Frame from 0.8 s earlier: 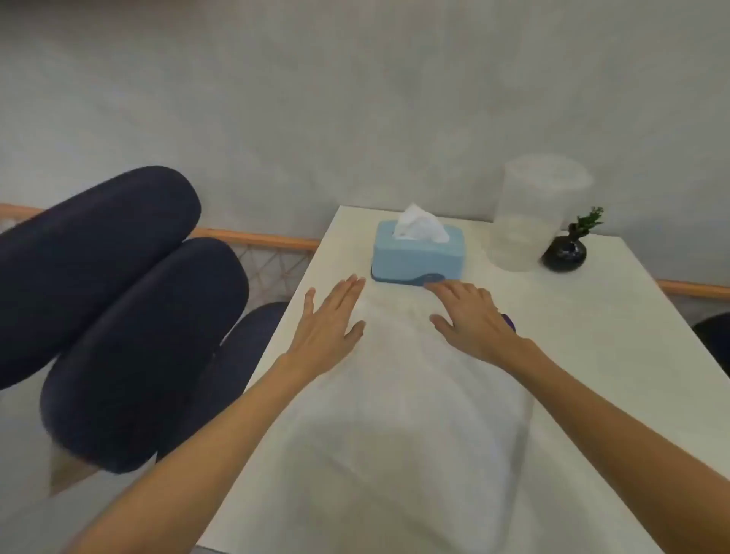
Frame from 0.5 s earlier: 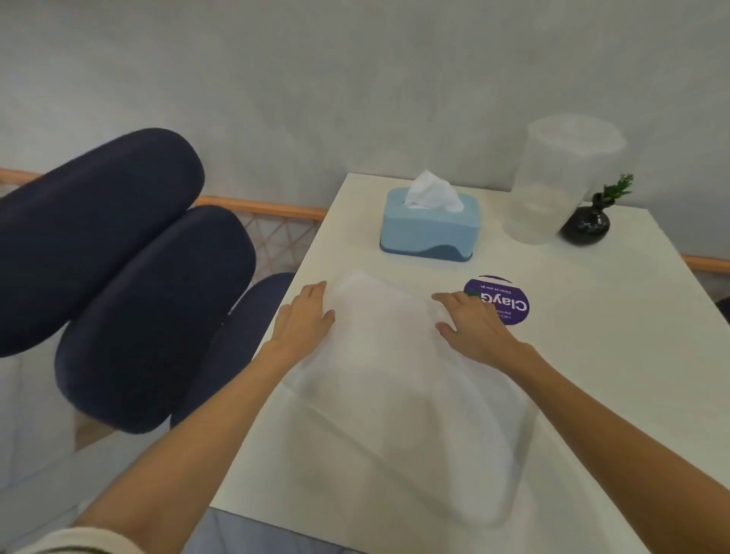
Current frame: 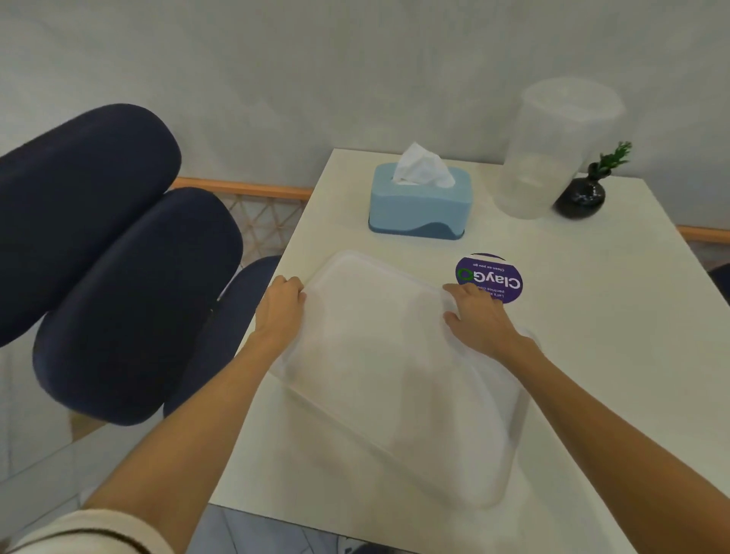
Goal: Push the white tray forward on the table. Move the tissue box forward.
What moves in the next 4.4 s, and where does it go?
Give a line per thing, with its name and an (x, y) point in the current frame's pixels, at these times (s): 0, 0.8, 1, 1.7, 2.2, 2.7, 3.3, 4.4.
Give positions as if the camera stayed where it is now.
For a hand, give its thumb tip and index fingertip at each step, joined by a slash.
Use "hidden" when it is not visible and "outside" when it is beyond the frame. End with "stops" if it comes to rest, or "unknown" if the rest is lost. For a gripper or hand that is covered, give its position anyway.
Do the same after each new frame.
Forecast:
white plastic tray: (399, 368) (388, 347) (390, 326) (383, 313) (386, 308) (387, 306) (379, 315) (379, 315)
blue tissue box: (420, 200) (420, 200) (420, 200) (420, 200) (420, 200) (420, 200) (420, 200) (366, 163)
left hand: (298, 290)/(297, 293) (267, 309)/(263, 312) (268, 296)/(264, 301) (270, 282)/(271, 287) (275, 278)/(273, 280) (277, 271)/(277, 273) (359, 187)/(341, 183) (338, 150)/(330, 164)
right hand: (449, 313)/(448, 286) (512, 314)/(505, 290) (508, 289)/(499, 266) (492, 283)/(492, 265) (491, 280)/(490, 263) (491, 273)/(491, 262) (486, 217)/(494, 206) (402, 155)/(410, 153)

